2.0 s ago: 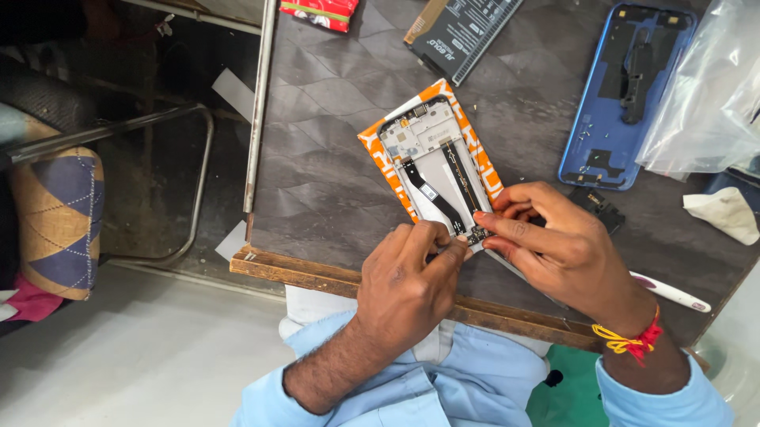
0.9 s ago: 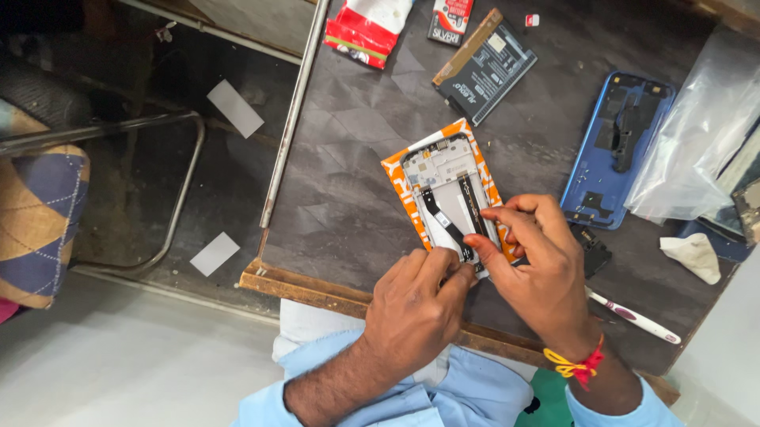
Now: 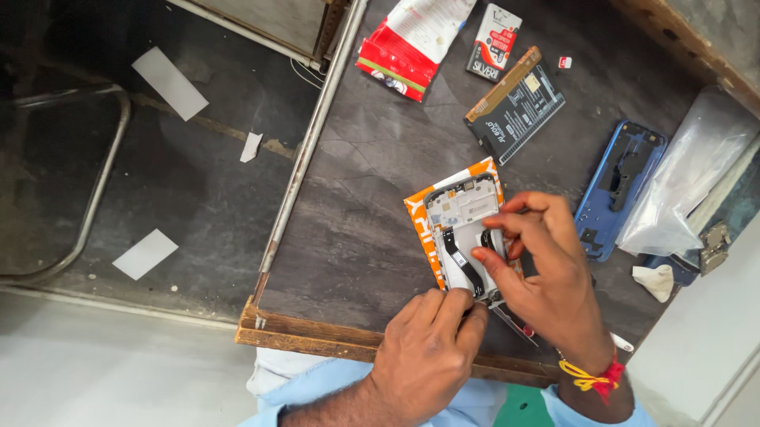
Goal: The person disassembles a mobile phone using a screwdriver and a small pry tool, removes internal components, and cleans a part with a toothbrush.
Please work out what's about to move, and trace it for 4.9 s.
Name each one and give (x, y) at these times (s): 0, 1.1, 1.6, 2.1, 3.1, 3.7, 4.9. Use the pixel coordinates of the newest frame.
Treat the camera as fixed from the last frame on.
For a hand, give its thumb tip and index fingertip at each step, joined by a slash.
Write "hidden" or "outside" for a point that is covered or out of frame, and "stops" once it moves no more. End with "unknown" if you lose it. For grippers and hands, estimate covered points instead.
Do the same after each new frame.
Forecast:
opened phone chassis: (468, 237) (486, 250) (523, 275) (551, 296) (525, 284) (524, 281) (529, 298)
black flex cable with small circuit board: (488, 244) (539, 299) (639, 332) (643, 301) (578, 287) (574, 285) (586, 316)
left hand: (470, 337)/(478, 307) (482, 333)/(486, 312) (476, 344)/(499, 340) (506, 345)/(503, 338) (482, 335)/(488, 337) (479, 334)/(490, 335) (528, 359)/(504, 315)
right hand: (478, 252)/(488, 220) (539, 276)/(562, 269) (689, 307)/(693, 291) (692, 282)/(720, 280) (614, 240)/(645, 208) (606, 238)/(627, 201) (626, 310)/(645, 256)

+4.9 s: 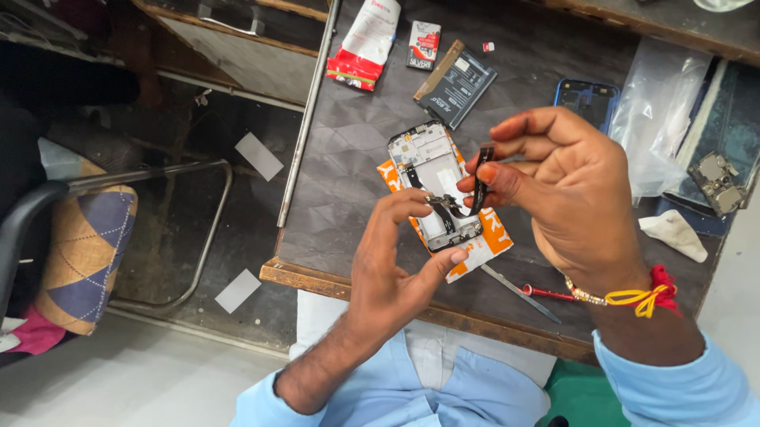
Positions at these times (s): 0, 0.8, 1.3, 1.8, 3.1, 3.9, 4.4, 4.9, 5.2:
opened phone chassis: (433, 185) (433, 185) (433, 185) (433, 185) (433, 185) (439, 200) (447, 201) (443, 188) (433, 185)
black flex cable with small circuit board: (479, 193) (468, 210) (447, 206) (445, 208) (449, 210) (450, 209) (450, 211) (448, 201) (446, 202)
left hand: (459, 252)/(423, 209) (470, 248)/(466, 237) (459, 246)/(456, 236) (455, 246)/(441, 211) (436, 264)/(449, 231) (432, 268)/(457, 240) (433, 268)/(462, 241) (436, 263)/(460, 231) (435, 266)/(460, 229)
right hand: (489, 169)/(498, 133) (537, 165)/(521, 135) (481, 246)/(476, 213) (471, 248)/(470, 215) (469, 240)/(475, 211) (471, 240)/(473, 214) (470, 239)/(472, 213) (479, 247)/(473, 207) (477, 250)/(473, 209)

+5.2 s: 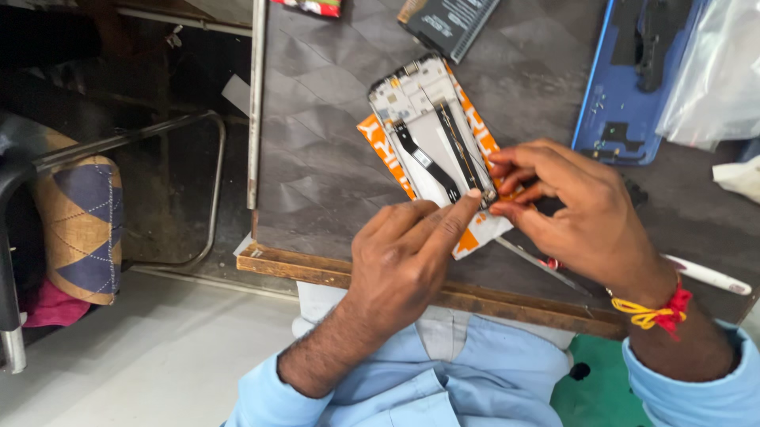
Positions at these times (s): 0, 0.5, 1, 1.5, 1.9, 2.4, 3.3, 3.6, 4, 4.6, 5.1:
black flex cable with small circuit board: (458, 151) (442, 147) (455, 138) (460, 136) (471, 140) (478, 141) (470, 137) (471, 143) (470, 144) (451, 143) (453, 153)
left hand: (443, 232)/(474, 189) (443, 231)/(468, 198) (451, 230)/(461, 188) (455, 237)/(473, 196) (453, 237)/(479, 201) (448, 232)/(477, 195) (451, 224)/(475, 189) (444, 229)/(474, 191) (436, 233)/(458, 192) (435, 230)/(454, 187) (433, 230)/(422, 199)
right hand: (498, 209)/(494, 157) (496, 216)/(494, 164) (496, 209)/(492, 170) (491, 211)/(487, 180) (501, 207)/(490, 180) (499, 206)/(493, 178) (481, 208)/(488, 176) (481, 211)/(486, 178) (479, 228)/(477, 202) (472, 223)/(466, 214) (474, 233)/(465, 225)

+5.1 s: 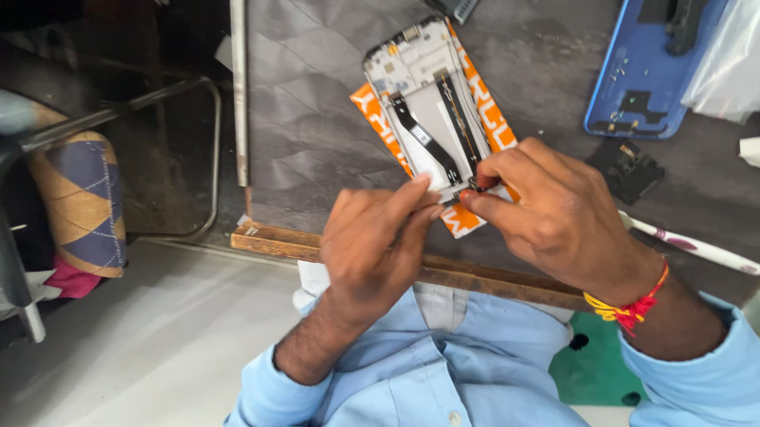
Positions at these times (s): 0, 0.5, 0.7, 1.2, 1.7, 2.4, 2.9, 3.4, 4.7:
opened phone chassis: (429, 109) (421, 123) (415, 125) (416, 135) (425, 142) (430, 143) (409, 97) (356, 16) outside
black flex cable with small circuit board: (461, 125) (413, 166) (389, 191) (437, 185) (437, 185) (437, 185) (437, 185) (477, 25) outside
left hand: (436, 206)/(424, 173) (447, 406)/(434, 396) outside (469, 304)/(446, 313) (335, 71)/(343, 26) (351, 135)/(415, 81) (242, 37)/outside unknown
right hand: (481, 207)/(472, 198) (475, 205)/(473, 200) (475, 196)/(476, 187) (477, 203)/(489, 159) (478, 217)/(498, 157) (478, 212)/(512, 146) (496, 285)/(549, 211) (455, 328)/(438, 291) unknown

